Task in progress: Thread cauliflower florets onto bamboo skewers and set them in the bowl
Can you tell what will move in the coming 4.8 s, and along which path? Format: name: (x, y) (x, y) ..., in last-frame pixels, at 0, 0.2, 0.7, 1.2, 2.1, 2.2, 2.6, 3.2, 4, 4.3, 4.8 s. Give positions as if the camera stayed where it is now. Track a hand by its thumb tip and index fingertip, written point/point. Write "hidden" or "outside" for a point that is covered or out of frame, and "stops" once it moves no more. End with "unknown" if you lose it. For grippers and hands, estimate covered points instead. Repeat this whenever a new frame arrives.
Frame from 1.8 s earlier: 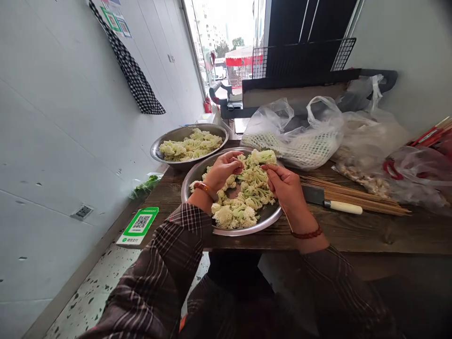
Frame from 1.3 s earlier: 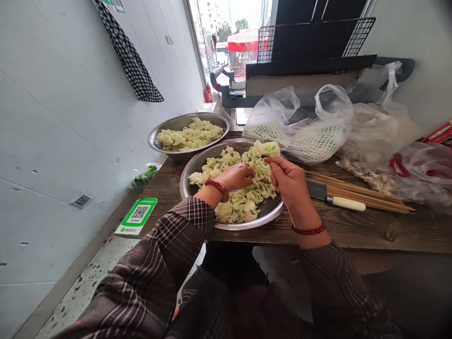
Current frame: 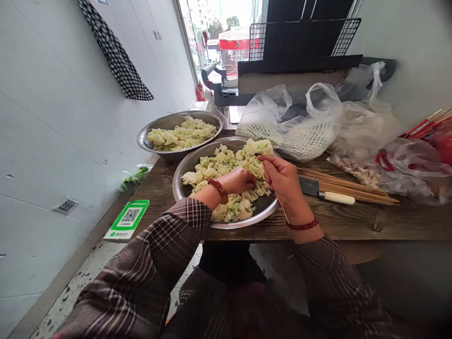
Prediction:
bamboo skewer with cauliflower: (261, 152) (261, 151) (262, 150) (245, 160) stops
small cauliflower floret: hidden hidden (242, 162) (225, 140) (226, 144) (224, 144) (222, 142) (221, 142) (224, 142) stops
left hand: (251, 186)/(253, 190) (250, 193)/(251, 197) (245, 164)/(242, 172) (227, 142)/(225, 143) (233, 144)/(230, 143) (228, 142)/(225, 143) (224, 140)/(222, 134) (226, 142)/(222, 134) (225, 141)/(218, 139) (225, 141)/(217, 139) (229, 144)/(221, 141)
right hand: (262, 161)/(256, 160) (261, 160)/(255, 160) (264, 160)/(258, 159) (250, 169)/(244, 168) (248, 172)/(244, 171) (249, 173)/(244, 170) (246, 175)/(242, 172) (248, 175)/(244, 170) stops

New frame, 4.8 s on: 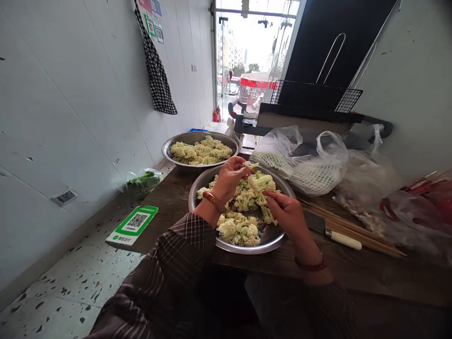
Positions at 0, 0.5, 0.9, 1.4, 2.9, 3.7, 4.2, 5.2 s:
bamboo skewer with cauliflower: (263, 186) (265, 186) (266, 186) (266, 185) (263, 186) (265, 186) (265, 186) (275, 182)
small cauliflower floret: (251, 166) (256, 171) (256, 170) (256, 171) (248, 170) (255, 173) (255, 172) (266, 173)
left hand: (253, 168)/(245, 164) (258, 172)/(250, 168) (259, 173)/(256, 167) (259, 173)/(255, 176) (250, 169)/(245, 174) (259, 174)/(251, 178) (261, 173)/(256, 177) (249, 164)/(248, 167)
right hand: (267, 199)/(261, 194) (268, 198)/(261, 193) (268, 197)/(262, 193) (268, 197)/(262, 192) (266, 199)/(260, 194) (267, 197)/(261, 193) (268, 196)/(261, 194) (276, 190)/(271, 188)

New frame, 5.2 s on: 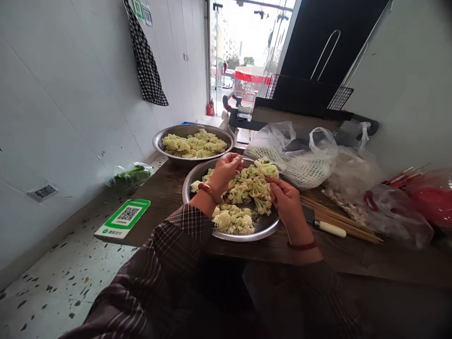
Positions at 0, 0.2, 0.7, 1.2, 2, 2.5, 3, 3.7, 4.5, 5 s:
bamboo skewer with cauliflower: (269, 173) (269, 172) (275, 173) (279, 170) (261, 167) (257, 173) stops
small cauliflower floret: (261, 165) (262, 163) (267, 162) (272, 159) hidden hidden hidden hidden hidden hidden
left hand: (244, 156)/(243, 159) (249, 165)/(249, 165) (252, 199)/(255, 202) (248, 193)/(249, 197) (241, 160)/(241, 160) (243, 155)/(241, 158) (243, 157)/(241, 161) (241, 157)/(240, 160) (247, 157)/(245, 161) (246, 156)/(243, 161)
right hand: (271, 181)/(265, 180) (271, 182)/(266, 180) (276, 182)/(270, 179) (281, 180)/(274, 178) (269, 176)/(259, 175) (263, 183)/(256, 180) stops

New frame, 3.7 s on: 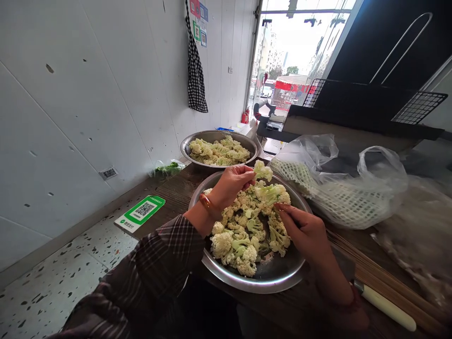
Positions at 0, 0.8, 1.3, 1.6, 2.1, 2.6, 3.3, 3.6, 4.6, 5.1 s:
round cauliflower floret: (262, 171) (267, 174) (265, 174) (262, 173) (264, 174) (264, 174) (268, 176) (268, 176) (267, 178) (275, 176)
left hand: (257, 174)/(255, 177) (262, 175)/(261, 180) (262, 174)/(258, 179) (259, 172)/(255, 176) (261, 174)/(256, 178) (261, 173)/(257, 177) (265, 178)/(260, 182) (264, 177)/(262, 180) (262, 181)/(260, 187) (266, 177)/(269, 179)

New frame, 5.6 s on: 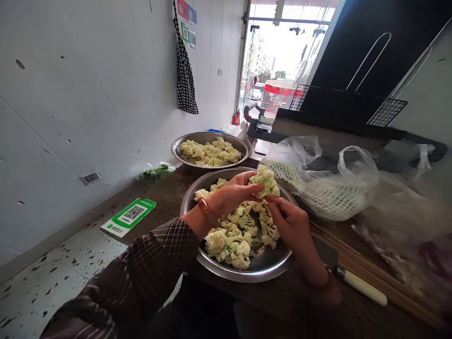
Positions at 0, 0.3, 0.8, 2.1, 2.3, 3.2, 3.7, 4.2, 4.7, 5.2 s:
bamboo skewer with cauliflower: (266, 188) (258, 189) (254, 204) (246, 210) (249, 209) (268, 210) (277, 211) stops
round cauliflower floret: (264, 174) (256, 171) (255, 184) (243, 189) (245, 190) (273, 193) (286, 192) stops
left hand: (268, 188)/(268, 182) (257, 179)/(257, 172) (254, 194)/(250, 180) (238, 191)/(235, 193) (241, 194)/(237, 196) (243, 167)/(244, 171) (243, 195)/(244, 198) (243, 202)/(244, 208) (243, 184)/(246, 189) (238, 216)/(244, 215)
right hand: (270, 205)/(263, 200) (262, 205)/(256, 203) (253, 226)/(247, 219) (249, 233)/(242, 227) (250, 234)/(243, 227) (265, 227)/(260, 221) (273, 228)/(267, 222) stops

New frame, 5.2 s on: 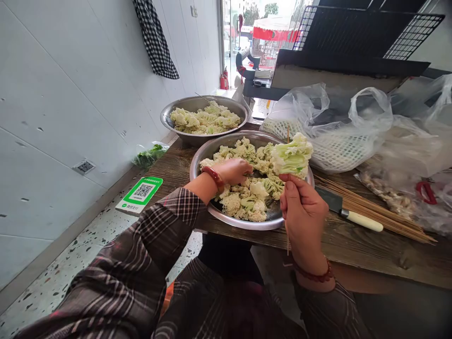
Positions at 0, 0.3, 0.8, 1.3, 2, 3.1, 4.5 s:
bamboo skewer with cauliflower: (290, 164) (290, 164) (280, 163) (265, 165) (267, 165) (266, 165) (280, 158)
round cauliflower floret: (300, 143) (300, 143) (288, 144) (266, 148) (268, 149) hidden hidden
green-stemmed cauliflower floret: hidden hidden (247, 137) (246, 132) (248, 134) (250, 139) (269, 139)
left hand: (246, 179)/(251, 177) (246, 182)/(251, 181) (242, 136)/(249, 131) (243, 134)/(245, 126) (245, 140)/(248, 130) (248, 146)/(248, 137) (279, 153)/(278, 133)
right hand: (287, 182)/(278, 179) (287, 182)/(278, 178) (280, 182)/(270, 179) (268, 184)/(260, 183) (268, 185)/(260, 183) (270, 184)/(262, 182) (278, 174)/(268, 173)

